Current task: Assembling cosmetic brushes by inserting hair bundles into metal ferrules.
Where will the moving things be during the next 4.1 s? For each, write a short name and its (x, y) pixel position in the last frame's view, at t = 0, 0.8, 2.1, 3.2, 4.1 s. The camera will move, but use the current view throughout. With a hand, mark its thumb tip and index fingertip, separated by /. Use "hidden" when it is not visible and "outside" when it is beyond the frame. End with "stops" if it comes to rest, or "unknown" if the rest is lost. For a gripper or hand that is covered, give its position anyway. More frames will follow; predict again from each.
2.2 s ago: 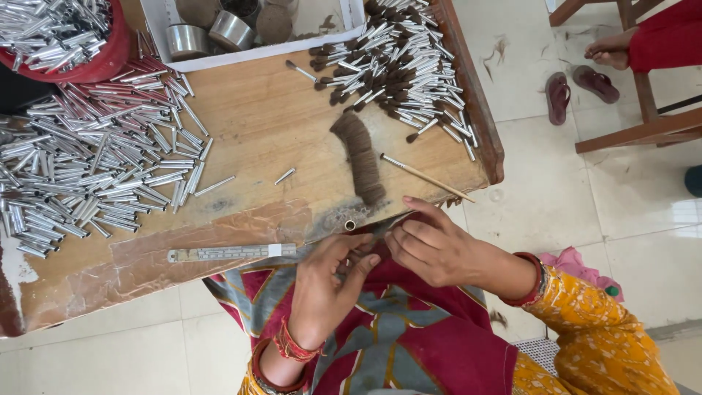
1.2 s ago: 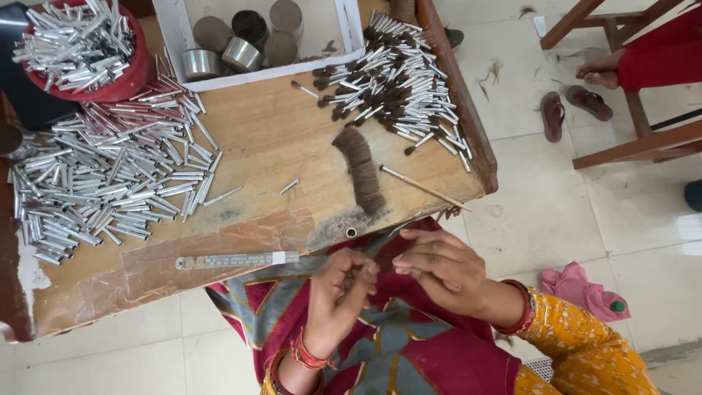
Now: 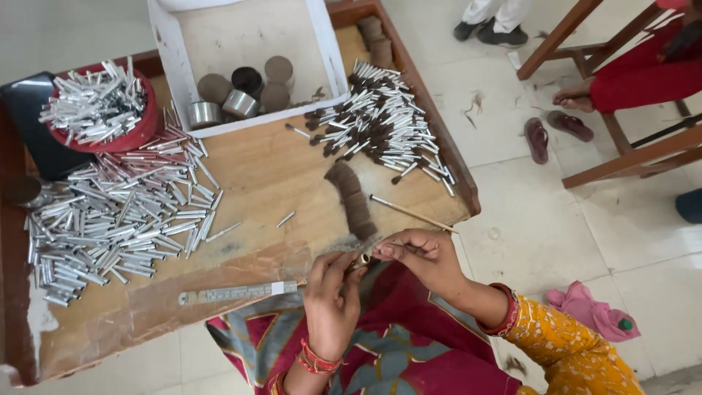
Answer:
small brown hair bundle: (374, 253) (368, 267) hidden hidden hidden
left hand: (351, 268)/(350, 250) (357, 280)/(351, 265) (293, 227)/(294, 208) (361, 274)/(345, 257) (366, 265)/(346, 250)
right hand: (392, 247)/(383, 247) (375, 280)/(363, 254) (366, 267)/(364, 251) (369, 264)/(362, 247) (370, 264)/(361, 245)

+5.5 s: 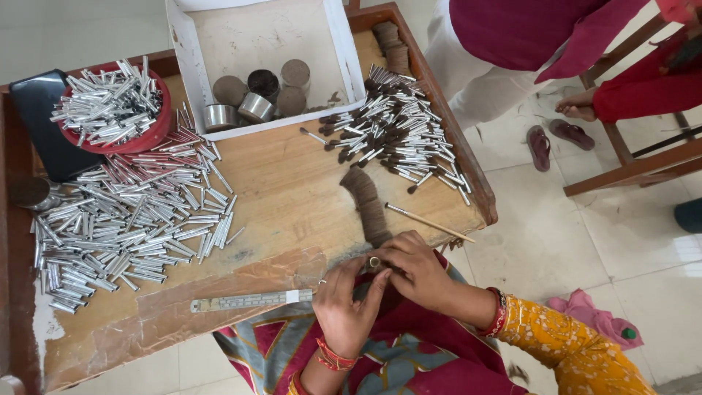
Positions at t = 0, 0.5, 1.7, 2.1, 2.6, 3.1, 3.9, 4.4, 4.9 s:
small brown hair bundle: hidden hidden (375, 257) (375, 288) (375, 293) (387, 297) (383, 294) (383, 288) (381, 307)
short silver metal ferrule: (235, 236) (235, 236) (235, 236) (235, 236) (235, 236) (235, 236) (235, 236) (252, 229) (372, 309)
steel ruler with white tape: (251, 301) (251, 301) (251, 301) (251, 301) (251, 301) (251, 301) (229, 305) (237, 299) (237, 299)
left hand: (384, 271)/(364, 257) (381, 269)/(363, 256) (374, 272)/(359, 257) (366, 289)/(383, 290) (373, 298)/(379, 297) (376, 302)/(376, 302) (324, 276)/(326, 274) (256, 239)/(254, 227) (363, 298)/(361, 293)
right hand: (387, 273)/(373, 252) (387, 272)/(374, 252) (378, 258)/(377, 256) (390, 284)/(382, 277) (395, 294)/(386, 288) (396, 312)/(382, 280) (396, 300)/(387, 294) (400, 294)/(389, 286) (396, 309)/(390, 301)

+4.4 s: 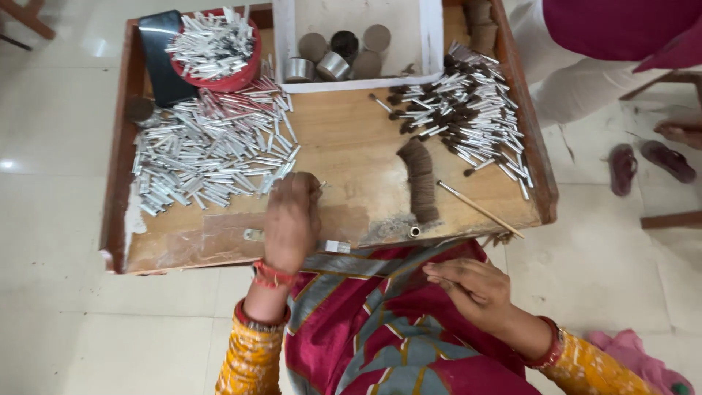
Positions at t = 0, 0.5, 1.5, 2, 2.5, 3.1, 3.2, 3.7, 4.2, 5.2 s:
small brown hair bundle: (426, 268) (422, 282) (419, 273) (424, 281) (420, 277) (427, 272) (424, 268) (410, 251) hidden hidden
short silver metal ferrule: (319, 184) (416, 280) (410, 271) (408, 276) (408, 272) (415, 267) (414, 269) (393, 245) (389, 242) (411, 246)
thin wooden stick with metal tip: (480, 210) (480, 210) (480, 210) (480, 210) (480, 210) (480, 210) (480, 210) (476, 208) (452, 263) (483, 202)
left hand: (317, 197)/(317, 186) (405, 271)/(404, 267) (398, 270)/(395, 266) (399, 275)/(393, 270) (400, 276)/(396, 270) (404, 275)/(400, 267) (405, 275)/(400, 268) (394, 252)/(394, 244) (387, 246)/(385, 239) (413, 260)/(407, 249)
right hand: (442, 277)/(433, 267) (436, 289)/(432, 278) (422, 280)/(416, 263) (415, 288)/(413, 258) (424, 290)/(416, 267) (422, 297)/(423, 259) (425, 293)/(425, 258) (470, 218)/(471, 197) (454, 271)/(436, 251) (443, 233)/(440, 222)

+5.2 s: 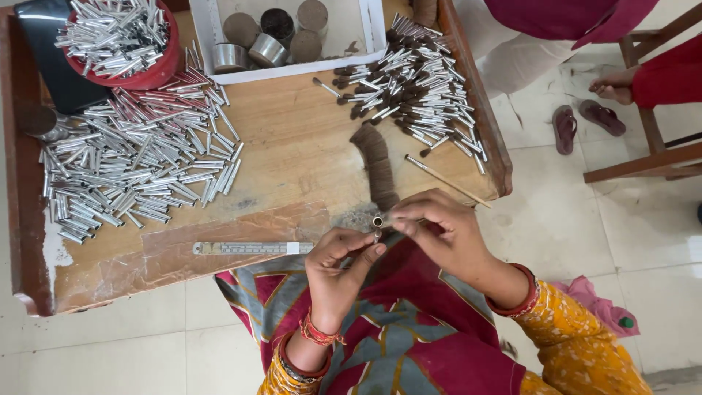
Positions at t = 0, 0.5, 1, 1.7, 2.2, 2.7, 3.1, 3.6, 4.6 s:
small brown hair bundle: hidden hidden hidden (355, 245) (312, 247) (312, 246) (323, 257) (352, 262) hidden
short silver metal ferrule: (375, 236) (379, 246) (383, 249) (361, 251) (323, 248) (322, 246) (331, 263) (360, 257) hidden
left hand: (379, 248)/(372, 238) (385, 255)/(379, 247) (387, 258)/(383, 249) (359, 289)/(355, 283) (288, 261)/(279, 243) (289, 261)/(282, 242) (318, 272)/(299, 256) (352, 276)/(345, 264) (360, 283)/(356, 273)
right hand: (407, 218)/(403, 207) (385, 243)/(385, 240) (390, 243)/(392, 240) (368, 260)/(366, 251) (340, 257)/(324, 247) (339, 257)/(322, 245) (345, 269)/(338, 258) (370, 260)/(367, 255) (357, 270)/(358, 264)

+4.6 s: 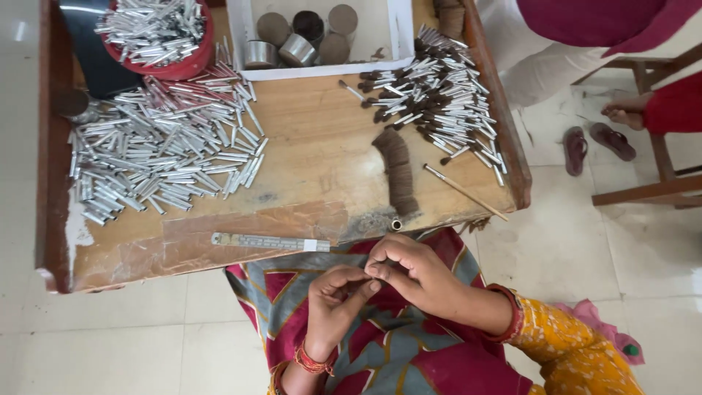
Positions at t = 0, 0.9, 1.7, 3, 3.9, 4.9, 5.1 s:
small brass shaping cup: (396, 225) (396, 225) (396, 225) (368, 211) (346, 207) stops
left hand: (372, 286)/(368, 276) (306, 250)/(297, 240) (309, 257)/(299, 241) (373, 219)/(366, 207) (398, 222)/(381, 176) (405, 205)/(401, 125) (402, 205)/(398, 127)
right hand: (373, 272)/(374, 266) (355, 264)/(346, 251) (352, 262)/(341, 245) (431, 228)/(415, 218) (453, 231)/(439, 180) (415, 225)/(414, 214) (415, 224)/(414, 217)

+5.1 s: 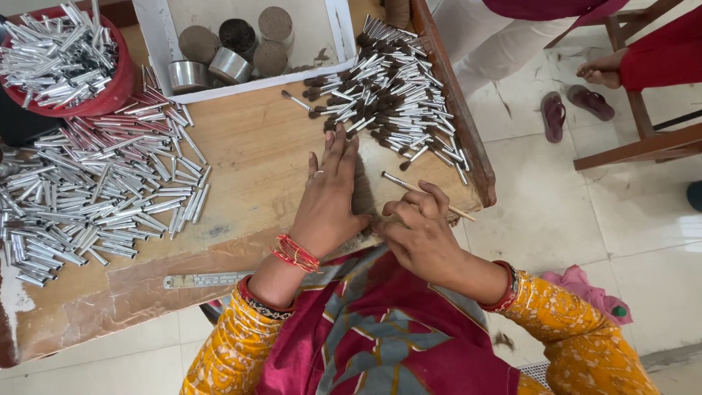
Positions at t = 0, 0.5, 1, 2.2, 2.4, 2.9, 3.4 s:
small brass shaping cup: (303, 234) (303, 234) (303, 234) (303, 234) (303, 234) (358, 261) (358, 266)
small brown hair bundle: hidden (373, 236) (373, 240) (371, 268) (379, 252) (369, 254) (366, 264)
left hand: (368, 217)/(352, 137) (366, 214)/(356, 139) (336, 259)/(320, 233) (355, 283)/(359, 281) (309, 253)/(291, 240) (351, 270)/(345, 251) (353, 275)/(347, 262)
right hand: (384, 237)/(381, 230) (389, 243)/(381, 235) (390, 253)/(378, 238) (386, 282)/(381, 276) (391, 259)/(388, 255) (386, 254)/(377, 249) (376, 269)/(366, 256)

